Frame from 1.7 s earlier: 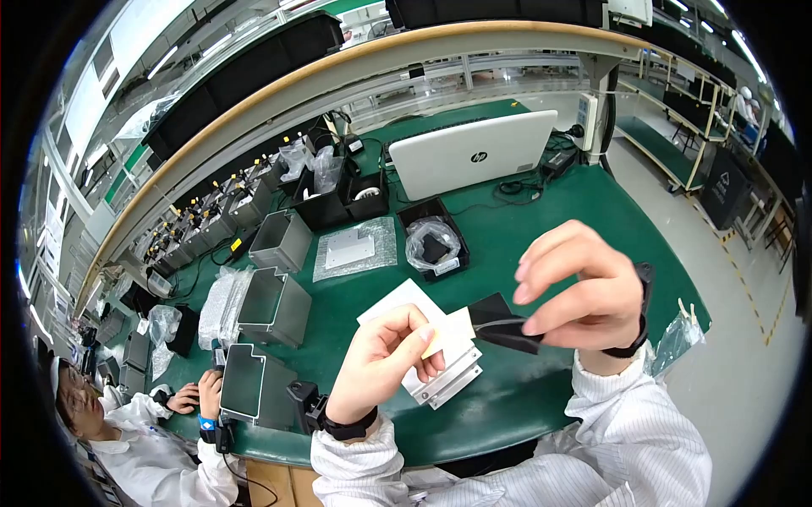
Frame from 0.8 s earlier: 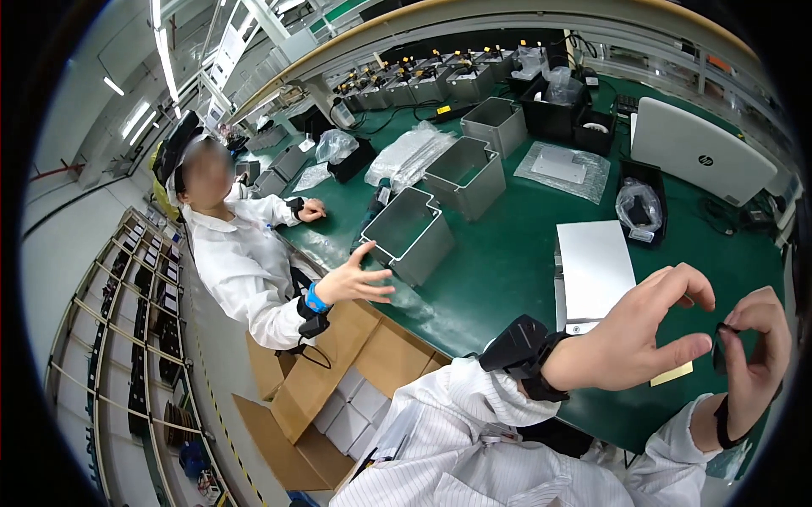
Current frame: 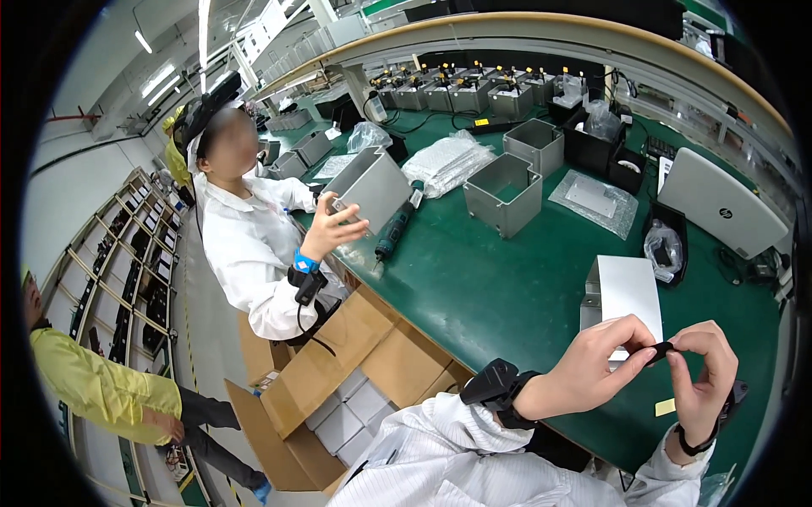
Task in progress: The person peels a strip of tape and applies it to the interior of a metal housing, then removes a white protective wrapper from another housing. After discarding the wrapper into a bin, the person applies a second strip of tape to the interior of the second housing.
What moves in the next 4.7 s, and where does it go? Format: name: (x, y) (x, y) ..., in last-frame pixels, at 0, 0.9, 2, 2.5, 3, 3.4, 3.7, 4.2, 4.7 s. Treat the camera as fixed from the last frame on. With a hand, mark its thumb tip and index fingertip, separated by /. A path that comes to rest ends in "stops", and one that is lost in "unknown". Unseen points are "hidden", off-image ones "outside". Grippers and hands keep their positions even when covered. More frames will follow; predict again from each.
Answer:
black tape strip: (660, 350) (655, 354) (584, 324) (606, 336) hidden hidden hidden hidden hidden
silver metal housing: (623, 302) (623, 302) (621, 315) (626, 314) (628, 316) (628, 318) (626, 319) stops
left hand: (649, 357)/(647, 347) (636, 361)/(627, 359) (580, 316)/(574, 322) (604, 327)/(606, 322) (618, 328)/(622, 319) (622, 331)/(623, 321) (618, 336)/(621, 323) (616, 339)/(620, 330) (609, 341)/(614, 330)
right hand: (669, 355)/(680, 349) (676, 357)/(679, 346) (662, 328)/(651, 315) (652, 323)/(649, 317) (644, 322)/(644, 313) (648, 323)/(647, 316) (642, 324)/(640, 315) (643, 325)/(644, 316) (633, 333)/(634, 320)

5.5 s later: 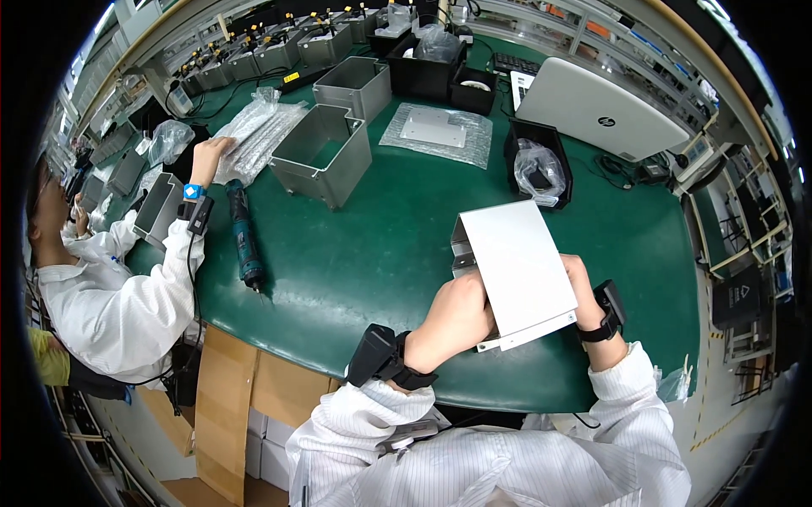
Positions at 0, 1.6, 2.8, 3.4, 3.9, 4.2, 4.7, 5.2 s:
black tape strip: (467, 264) (488, 279) (481, 278) (480, 276) (476, 270) (480, 272) (479, 278) (477, 281)
silver metal housing: (515, 273) (532, 283) (525, 282) (526, 283) (529, 289) (536, 293) (534, 299) (532, 300)
left hand: (504, 300)/(506, 283) (467, 314)/(480, 299) (451, 295)/(456, 286) (450, 267)/(456, 260) (442, 279)/(444, 272) (450, 293)/(461, 285) (457, 293)/(468, 285) (455, 293)/(467, 289)
right hand: (532, 277)/(525, 270) (523, 246)/(517, 250) (523, 245)/(517, 247) (524, 246)/(519, 245) (524, 241)/(516, 243) (529, 244)/(523, 248) (529, 253)/(526, 249) (528, 254)/(524, 248)

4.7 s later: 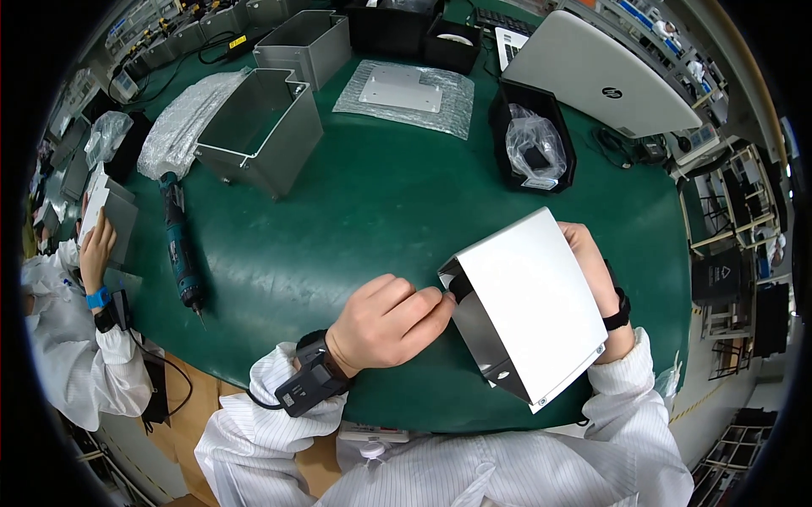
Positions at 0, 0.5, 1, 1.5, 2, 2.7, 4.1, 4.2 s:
black tape strip: (461, 286) (457, 291) (455, 289) (459, 295) (460, 299) (461, 301) (473, 305) (473, 305)
silver metal housing: (527, 308) (525, 310) (525, 311) (530, 315) (530, 314) (533, 313) (548, 319) (548, 319)
right hand: (522, 252)/(517, 245) (522, 253)/(515, 244) (522, 252)/(518, 237) (527, 255)/(530, 252) (525, 261)/(529, 253) (529, 263)/(531, 252) (554, 273)/(544, 260) (552, 271)/(543, 258)

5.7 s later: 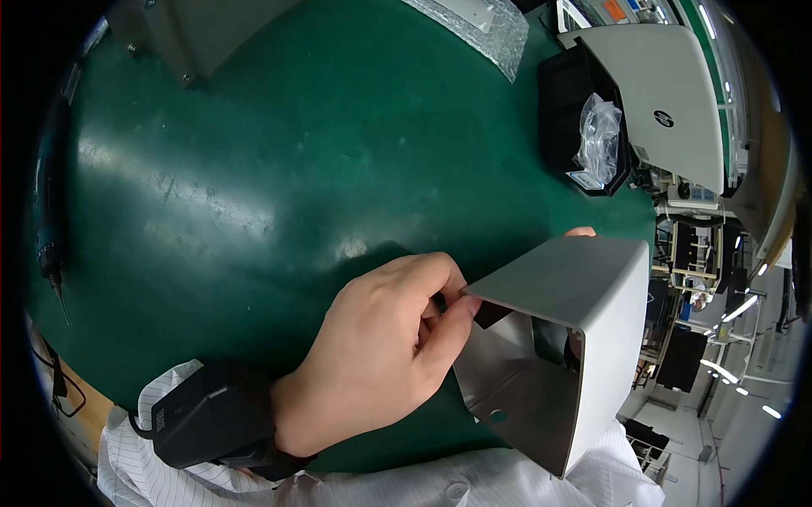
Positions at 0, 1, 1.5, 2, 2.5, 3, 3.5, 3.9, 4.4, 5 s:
silver metal housing: (561, 347) (566, 347) (562, 347) (566, 345) (568, 345) (570, 347) stops
left hand: (464, 305)/(456, 304) (465, 308)/(454, 309) (453, 337)/(480, 313) (448, 339)/(474, 315) (447, 337)/(472, 317) (447, 335)/(463, 324) (451, 334)/(471, 322) (454, 335)/(466, 326) (457, 332)/(464, 315) (458, 334)/(459, 322)
right hand: (552, 250)/(563, 234) (587, 244)/(597, 233) unknown

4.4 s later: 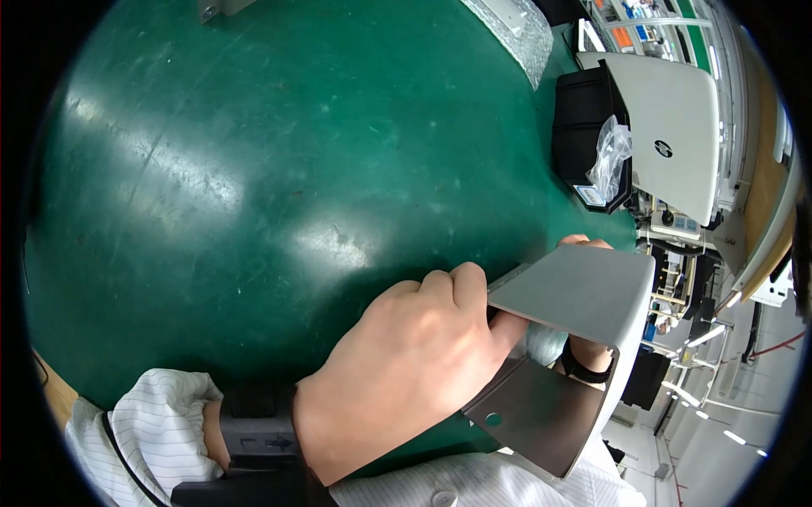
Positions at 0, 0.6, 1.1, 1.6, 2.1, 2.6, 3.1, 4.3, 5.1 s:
left hand: (460, 332)/(469, 315) (461, 334)/(464, 323) (463, 333)/(466, 319) (471, 321)/(498, 290) (458, 328)/(499, 297) (466, 333)/(481, 309) (455, 329)/(493, 301) stops
right hand: (583, 246)/(598, 233) (583, 242)/(597, 226) (587, 256)/(601, 235) (588, 271)/(604, 243) (586, 284)/(603, 260) (586, 293)/(572, 265) (583, 280)/(566, 258) (586, 264)/(567, 250) (609, 252)/(594, 227)

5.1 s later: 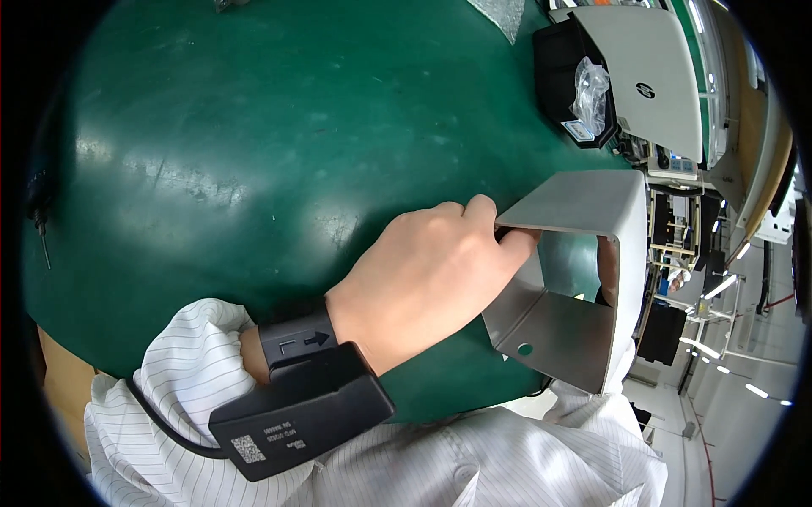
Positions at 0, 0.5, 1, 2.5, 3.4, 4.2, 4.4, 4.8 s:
black tape strip: hidden (495, 218) (510, 207) (511, 203) (501, 230) (451, 189) (427, 170) (387, 139)
silver metal housing: (571, 276) (552, 264) (563, 268) (561, 274) (556, 274) (510, 260) (452, 235) (307, 200)
left hand: (473, 255)/(509, 224) (478, 255)/(491, 180) (481, 235)/(492, 191) (474, 240)/(497, 191) (506, 217)/(477, 219) (472, 176)/(462, 180) (433, 138)/(428, 121) (346, 109)/(339, 83)
right hand: (609, 184)/(591, 163) (591, 231)/(589, 193) (556, 244)/(548, 201) (571, 234)/(546, 198) (566, 247)/(538, 213) (521, 191)/(507, 158) (526, 181)/(506, 154) (525, 177)/(517, 165)

